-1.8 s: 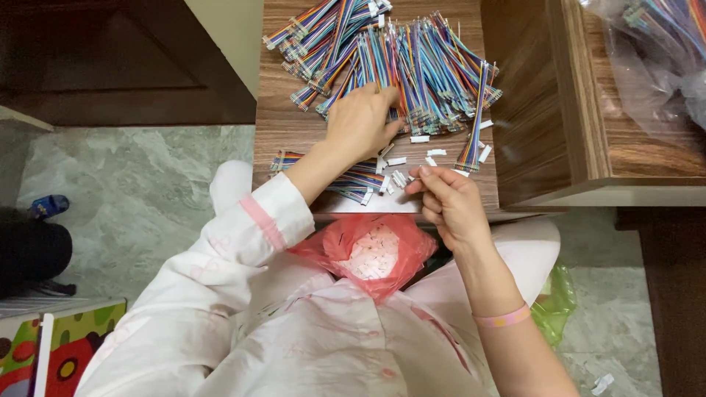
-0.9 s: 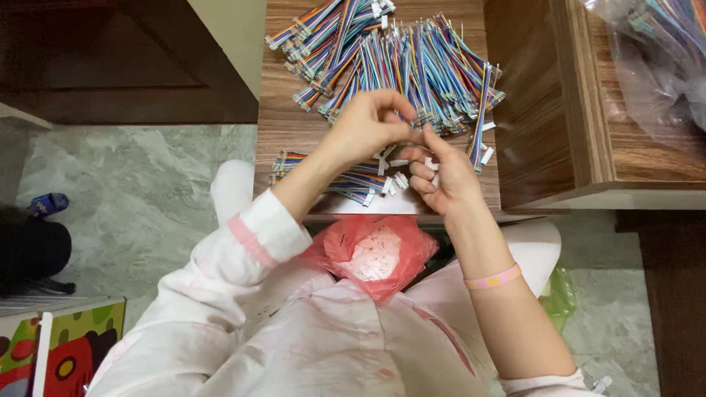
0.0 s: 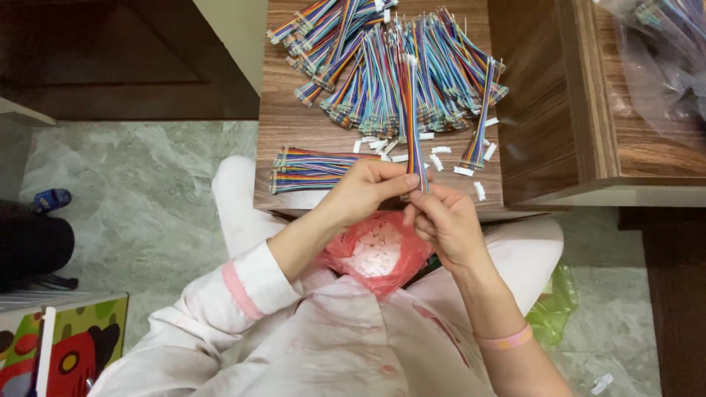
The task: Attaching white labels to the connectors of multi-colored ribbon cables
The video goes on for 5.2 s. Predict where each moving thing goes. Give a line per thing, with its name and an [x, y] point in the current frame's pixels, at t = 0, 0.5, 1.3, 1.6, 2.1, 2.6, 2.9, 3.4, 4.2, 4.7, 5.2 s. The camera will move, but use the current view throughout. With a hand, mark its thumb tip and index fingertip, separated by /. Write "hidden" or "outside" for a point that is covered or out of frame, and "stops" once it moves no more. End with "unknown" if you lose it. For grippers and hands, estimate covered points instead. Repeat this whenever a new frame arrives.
rainbow ribbon cable: [414, 130] [405, 144] [386, 210] [386, 211] [383, 211] [372, 206] [366, 210] [361, 210] [356, 212] stops
small white connector piece: hidden hidden hidden hidden hidden [440, 203] [429, 198] [413, 193] [419, 202] [414, 203] [412, 205]
left hand: [416, 179]/[422, 191] [424, 170]/[425, 177] [428, 186]/[428, 185] [430, 188]/[430, 188] [424, 185]/[429, 183] [416, 183]/[418, 184] [408, 191]/[412, 189] [401, 193]/[407, 191] [401, 214]/[407, 212] [397, 213]/[402, 211] [394, 214]/[397, 215]
right hand: [411, 193]/[405, 200] [402, 208]/[401, 219] [432, 155]/[419, 164] [430, 158]/[421, 160] [437, 164]/[419, 165] [441, 159]/[412, 159] [421, 197]/[416, 170] [420, 203]/[418, 186] [424, 203]/[411, 192] [420, 204]/[408, 190] [416, 206]/[409, 193]

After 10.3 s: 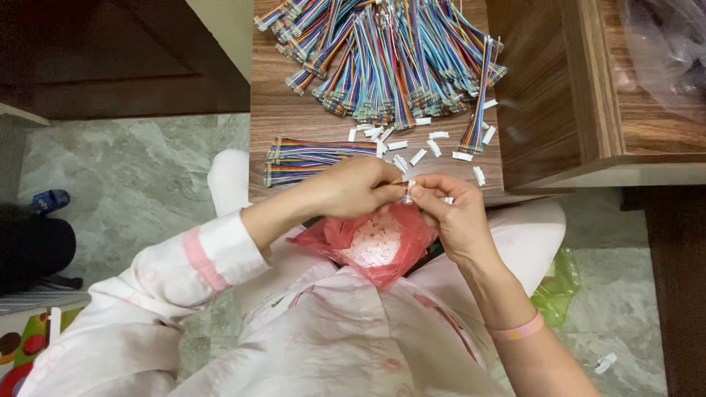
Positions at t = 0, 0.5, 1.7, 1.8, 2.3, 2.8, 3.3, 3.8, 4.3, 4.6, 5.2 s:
rainbow ribbon cable: [353, 196] [347, 190] [320, 162] stops
rainbow ribbon cable: [398, 83] [398, 83] [416, 102] [426, 98] [397, 131] [395, 211] [388, 212] [382, 217] stops
left hand: [405, 196]/[393, 205] [394, 186]/[388, 191] [421, 147]/[427, 156] [425, 158]/[427, 166] [412, 133]/[417, 140] [431, 179]/[432, 183] [427, 189]/[431, 187] [419, 195]/[424, 192] stops
right hand: [410, 190]/[412, 184] [405, 184]/[408, 176] [417, 163]/[409, 168] [414, 175]/[412, 177] [411, 202]/[410, 204] [433, 151]/[426, 152] [433, 156]/[429, 168] [433, 167]/[423, 178] [431, 172]/[421, 177] [422, 171]/[415, 169] [429, 177]/[420, 172]

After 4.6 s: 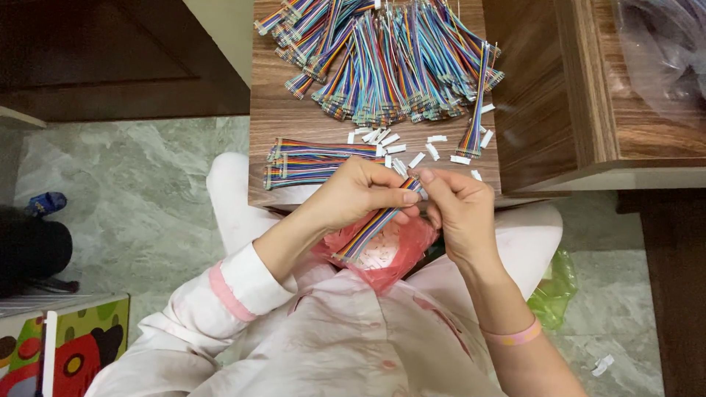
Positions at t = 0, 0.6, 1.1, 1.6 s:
left hand: [417, 201]/[419, 198] [418, 200]/[420, 199] [418, 203]/[421, 202] [414, 185]/[417, 186]
right hand: [422, 174]/[415, 172] [428, 181]/[420, 175] [418, 172]/[410, 180] [437, 170]/[419, 182]

